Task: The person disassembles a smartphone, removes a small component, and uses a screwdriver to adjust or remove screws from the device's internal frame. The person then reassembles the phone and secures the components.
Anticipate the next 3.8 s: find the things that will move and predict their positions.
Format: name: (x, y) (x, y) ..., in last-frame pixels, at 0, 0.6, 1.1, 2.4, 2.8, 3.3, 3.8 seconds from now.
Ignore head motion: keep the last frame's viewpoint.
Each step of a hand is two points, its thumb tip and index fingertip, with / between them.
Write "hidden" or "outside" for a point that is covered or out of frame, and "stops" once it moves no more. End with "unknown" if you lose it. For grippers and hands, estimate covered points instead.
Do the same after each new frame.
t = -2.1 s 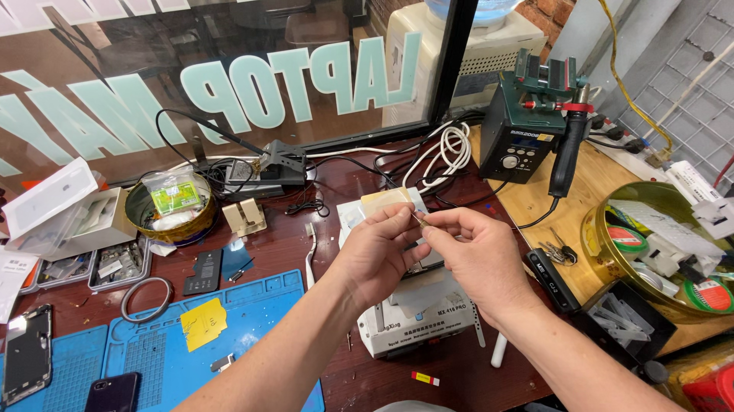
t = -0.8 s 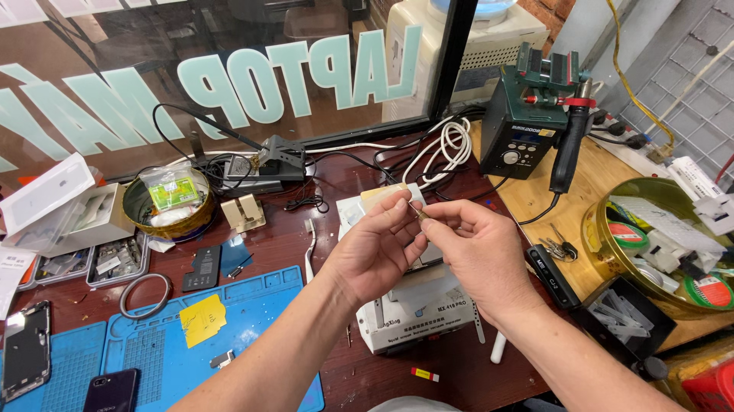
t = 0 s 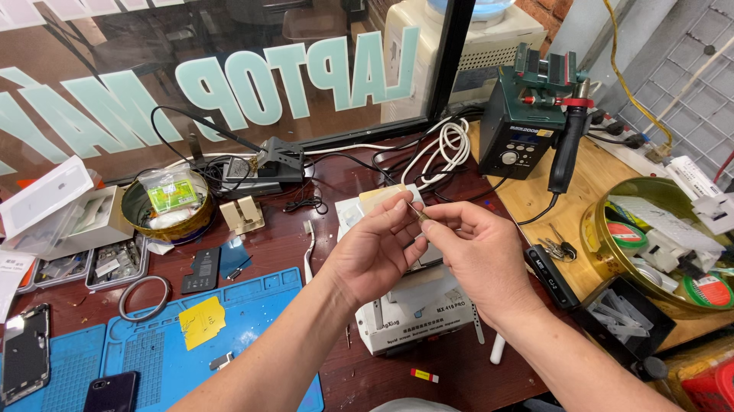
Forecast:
small thin metal phone component: (411, 206) hidden hidden hidden hidden (412, 225) (413, 226)

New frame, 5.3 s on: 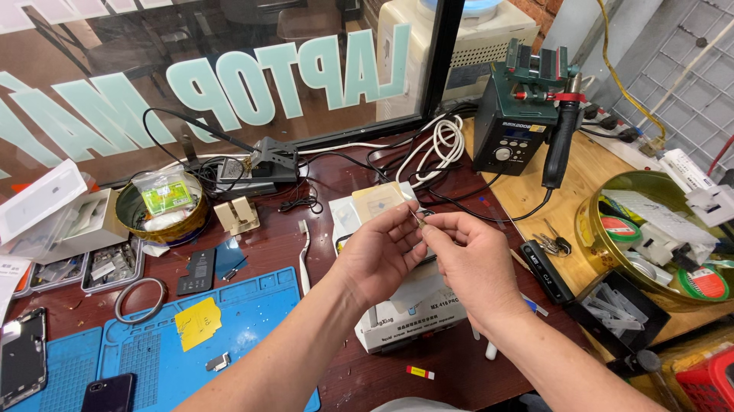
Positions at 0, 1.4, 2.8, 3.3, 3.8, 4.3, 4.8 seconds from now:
gold precision screwdriver: (423, 224) (421, 223) (417, 236) (417, 235) (464, 228) (421, 209) (408, 203)
small thin metal phone component: hidden hidden (409, 227) (410, 237) (406, 221) (401, 205) (397, 188)
left hand: (404, 205)/(416, 206) (398, 205)/(410, 204) (399, 216)/(406, 219) (393, 216)/(404, 213) (365, 198)/(373, 211) (387, 194)/(396, 194) (382, 187)/(392, 186)
right hand: (425, 230)/(419, 225) (423, 231)/(417, 223) (417, 241)/(414, 234) (419, 242)/(416, 237) (463, 214)/(455, 202) (427, 210)/(419, 203) (409, 208)/(398, 193)

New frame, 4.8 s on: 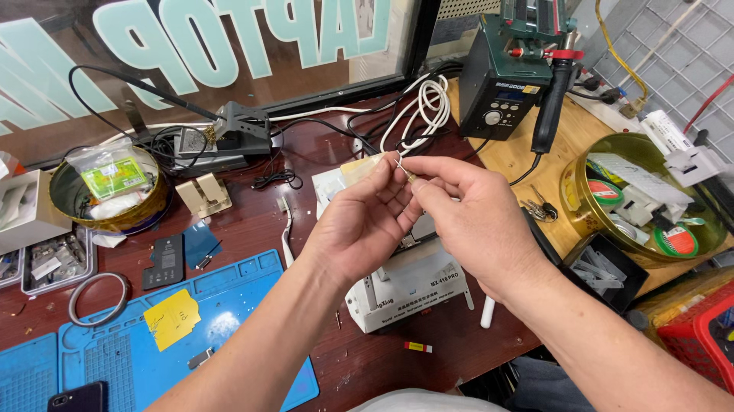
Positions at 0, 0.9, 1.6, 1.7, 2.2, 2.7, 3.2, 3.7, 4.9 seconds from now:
small thin metal phone component: (399, 161) (398, 178) (399, 182) (399, 182) (400, 183) (397, 188) stops
left hand: (382, 161)/(393, 158) (386, 166)/(398, 165) (390, 167)/(403, 169) (390, 168)/(405, 169) stops
right hand: (417, 184)/(402, 167) (412, 195)/(402, 171) stops

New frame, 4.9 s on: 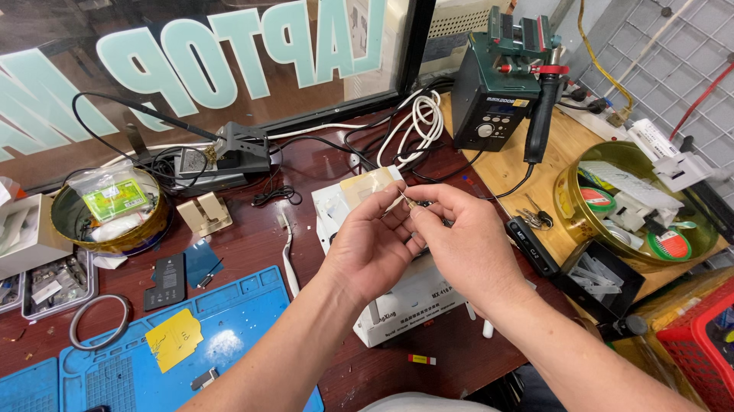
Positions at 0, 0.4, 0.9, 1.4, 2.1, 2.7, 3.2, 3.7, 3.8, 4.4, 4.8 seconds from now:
gold precision screwdriver: (413, 205) (413, 205) (414, 204) (415, 205) (448, 210) (448, 214) (442, 217) (439, 219) stops
left hand: (392, 187)/(402, 188) (389, 188)/(403, 187) (393, 185)/(404, 186) (387, 191)/(401, 187) (395, 208)/(399, 199) (405, 204)/(404, 200) stops
right hand: (413, 213)/(407, 194) (414, 213)/(406, 194) (415, 211)/(408, 194) (417, 214)/(409, 195) (447, 220)/(445, 208) (448, 222)/(443, 209) (444, 224)/(439, 210) stops

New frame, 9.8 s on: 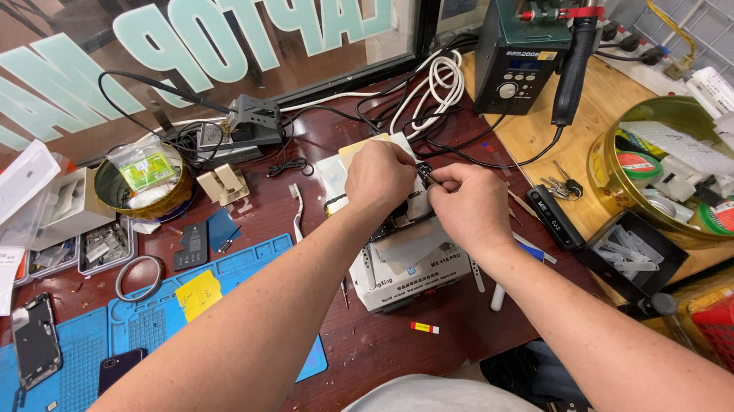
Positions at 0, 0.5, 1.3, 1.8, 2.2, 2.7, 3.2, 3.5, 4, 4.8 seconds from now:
right hand: (436, 188)/(435, 175) (434, 189)/(433, 177) (429, 184)/(433, 178) (432, 188)/(435, 175) (429, 180)/(434, 177) (430, 176)/(433, 174) (429, 176)/(434, 178) (429, 180)/(437, 185) (426, 174)/(434, 176) (424, 181)/(434, 175)

